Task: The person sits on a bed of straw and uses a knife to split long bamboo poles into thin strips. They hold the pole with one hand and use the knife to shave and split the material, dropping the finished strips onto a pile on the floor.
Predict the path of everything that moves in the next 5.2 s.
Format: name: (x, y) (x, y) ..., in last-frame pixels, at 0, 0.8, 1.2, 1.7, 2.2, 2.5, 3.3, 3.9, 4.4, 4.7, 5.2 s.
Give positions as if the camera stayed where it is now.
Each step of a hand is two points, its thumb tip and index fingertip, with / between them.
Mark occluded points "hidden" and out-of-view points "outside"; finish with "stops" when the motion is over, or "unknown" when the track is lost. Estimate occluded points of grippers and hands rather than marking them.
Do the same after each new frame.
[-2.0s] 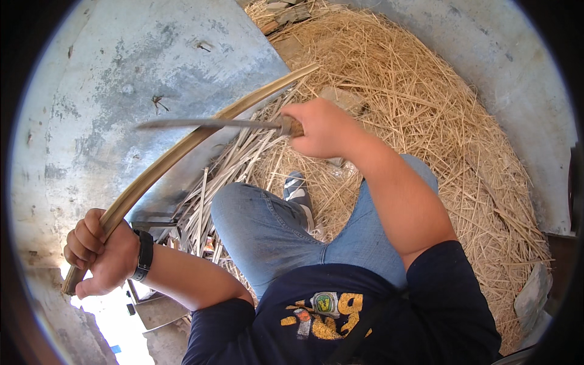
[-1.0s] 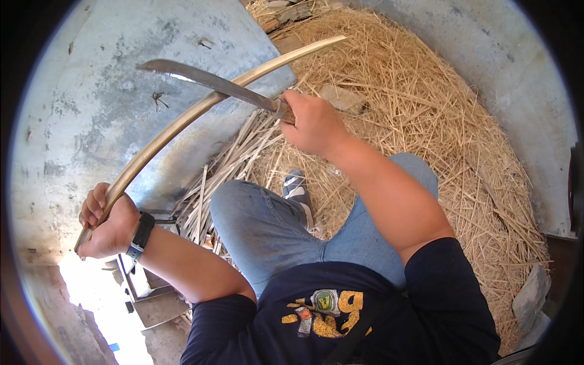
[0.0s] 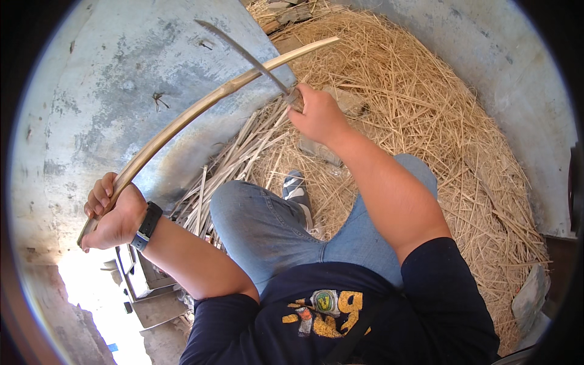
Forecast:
long bamboo strip: (196, 109) (194, 124) (191, 127) (188, 130) (187, 139) (187, 143) (191, 139) (189, 147) (185, 161) (178, 154) (212, 137)
long knife with wooden handle: (255, 63) (238, 94) (244, 90) (239, 99) (227, 119) (242, 104) (239, 114) (264, 98) (257, 113) (264, 114) (270, 91)
left hand: (83, 254)/(90, 212) (74, 262)/(83, 226) unknown
right hand: (291, 112)/(294, 101) (290, 128)/(285, 112) (292, 124)/(289, 107) (293, 131)/(285, 114) (294, 138)/(284, 123) (304, 128)/(293, 110) (301, 136)/(291, 118) (316, 121)/(308, 99) (311, 126)/(301, 110) (317, 128)/(314, 114) (321, 117)/(317, 101)

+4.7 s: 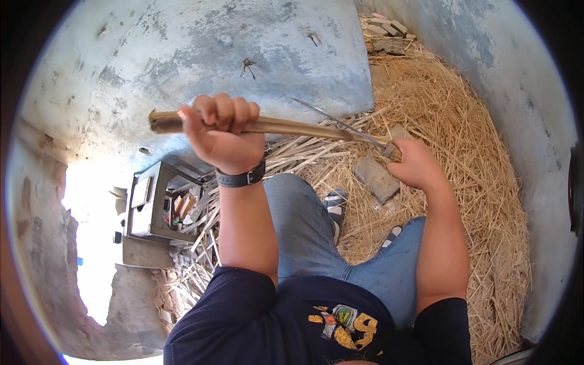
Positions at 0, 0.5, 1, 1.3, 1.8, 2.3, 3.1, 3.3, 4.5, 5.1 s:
long bamboo strip: (283, 127) (315, 128) (315, 127) (325, 123) (316, 118) (324, 113) (302, 114) (296, 117) (288, 129) (290, 132)
long knife with wooden handle: (351, 129) (365, 111) (373, 107) (375, 101) (388, 96) (351, 115) (350, 156) (332, 145) (320, 141) (344, 171)
left hand: (174, 110)/(212, 124) (276, 83)/(276, 106) (290, 75)/(285, 100) (300, 69)/(294, 94) (279, 47)/(275, 70) (280, 37)/(276, 62) (239, 53)/(237, 74) (231, 60)/(230, 80) (209, 79)/(210, 96) (201, 91)/(202, 104)
right hand: (393, 163)/(393, 149) (400, 155)/(400, 139) (403, 150)/(404, 133) (404, 148)/(404, 133) (407, 141)/(410, 127) (351, 161)/(354, 150) (343, 182)/(350, 178) (328, 176)/(335, 169) (329, 173)/(332, 169) (339, 183)/(343, 181)

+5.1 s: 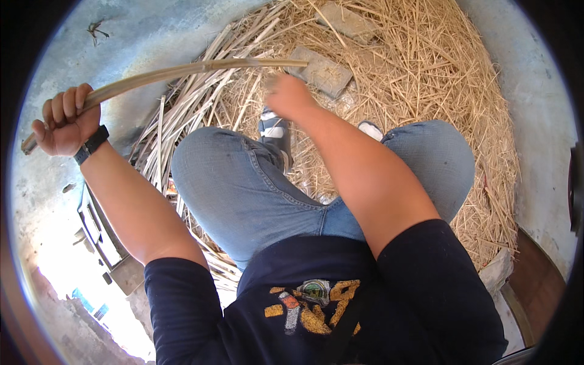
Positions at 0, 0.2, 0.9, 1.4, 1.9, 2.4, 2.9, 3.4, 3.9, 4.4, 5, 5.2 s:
long bamboo strip: (172, 73) (167, 79) (164, 77) (113, 97) (173, 50) (290, 6) (245, 30) (213, 42) (186, 52) (150, 32) (174, 60) (157, 69)
long knife with wooden handle: (269, 80) (289, 66) (274, 70) outside outside outside outside (162, 79) (182, 40) (193, 13) outside (189, 29)
right hand: (268, 99)/(272, 93) (292, 99)/(294, 99) (275, 101)/(286, 93) (264, 31)/(268, 23) outside (290, 6)/outside (252, 34)/(248, 18) (262, 84)/(262, 57) (298, 55)/(294, 31) (320, 42)/(316, 19) (313, 27)/(318, 13) (302, 46)/(294, 27)

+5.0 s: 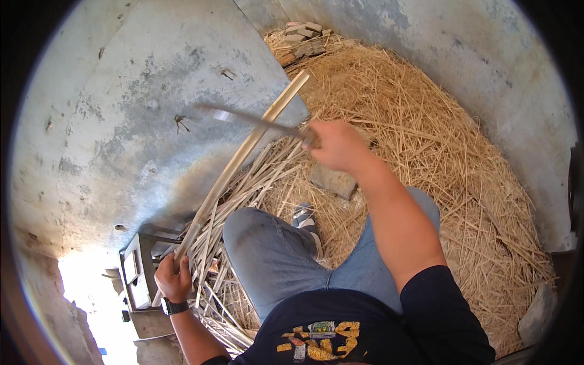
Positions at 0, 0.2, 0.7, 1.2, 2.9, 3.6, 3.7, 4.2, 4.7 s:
long bamboo strip: (236, 162) (226, 164) (229, 170) (241, 156) (244, 161) (251, 139) (251, 139) (254, 144) (258, 151)
long knife with wooden handle: (265, 124) (249, 146) (277, 119) (312, 114) (309, 81) (249, 126) (239, 175) (235, 188) (240, 160)
left hand: (184, 259)/(175, 256) (173, 259)/(165, 258) (175, 252)/(172, 251) (197, 237)/(192, 238) (191, 247)/(189, 248) (204, 237)/(194, 241) (202, 234)/(194, 238) (215, 228)/(206, 231) (223, 232)/(212, 240)
right hand: (309, 147)/(311, 138) (304, 159)/(300, 148) (318, 143)/(317, 132) (316, 133)/(319, 124) (321, 126)/(326, 116) (294, 155)/(298, 148) (290, 171)/(290, 162) (285, 187)/(286, 179) (292, 174)/(294, 165)

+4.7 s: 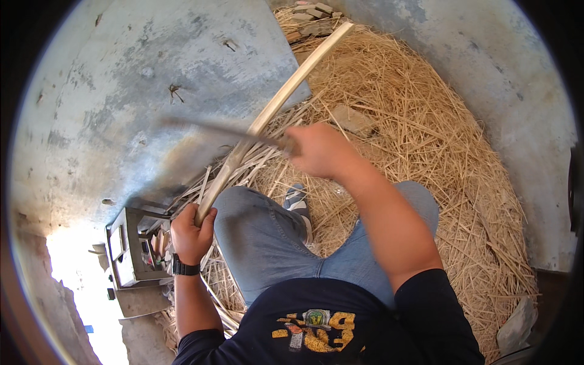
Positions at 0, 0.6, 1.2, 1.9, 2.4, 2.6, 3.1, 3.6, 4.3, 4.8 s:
long bamboo strip: (257, 126) (254, 138) (275, 141) (233, 125) (238, 130) (245, 120) (240, 125) (246, 132) (232, 109) (250, 125)
long knife with wooden handle: (237, 134) (231, 170) (259, 160) (317, 73) (293, 65) (233, 158) (240, 136) (265, 95) (243, 158) (234, 163)
left hand: (213, 211)/(200, 219) (207, 222)/(195, 226) (219, 217)/(208, 220) (193, 225)/(187, 233) (189, 223)/(182, 227) (199, 219)/(192, 224) (197, 220)/(190, 225) (199, 222)/(188, 227) (189, 222)/(183, 227) (206, 195)/(192, 197)
right hand: (293, 154)/(296, 144) (288, 171)/(290, 155) (302, 159)/(301, 148) (325, 111)/(329, 104) (315, 116)/(321, 110) (288, 155)/(293, 145) (298, 148)/(294, 137) (309, 131)/(310, 121) (297, 139)/(303, 131) (292, 155)/(295, 146)

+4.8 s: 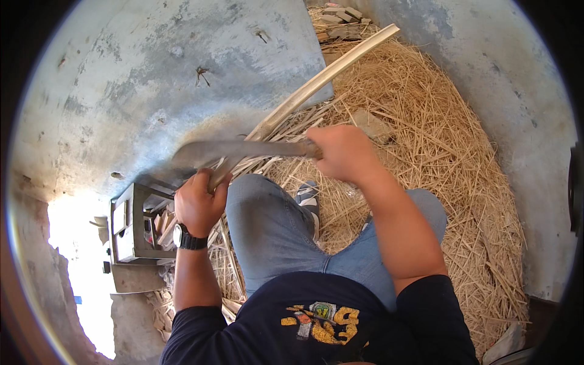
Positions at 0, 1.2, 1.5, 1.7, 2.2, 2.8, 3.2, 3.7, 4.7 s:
long bamboo strip: (278, 114) (259, 111) (269, 121) (255, 126) (254, 129) (251, 128) (254, 130) (263, 136) (266, 129)
long knife with wooden handle: (257, 149) (284, 104) (268, 136) (289, 97) (314, 77) (279, 113) (302, 83) (309, 78) (345, 96)
left hand: (226, 176)/(211, 177) (215, 182)/(202, 181) (212, 189)/(199, 188) (206, 193)/(194, 193) (194, 203)/(181, 202) (187, 210)/(175, 207) (186, 214)/(176, 210) (194, 214)/(185, 212) (206, 212)/(194, 220)
right hand: (315, 149)/(319, 140) (333, 136)/(333, 128) (323, 147)/(323, 139) (331, 133)/(334, 124) (343, 119)/(347, 110) (328, 128)/(334, 118) (339, 122)/(342, 116) (342, 119)/(346, 110) (335, 122)/(343, 117)

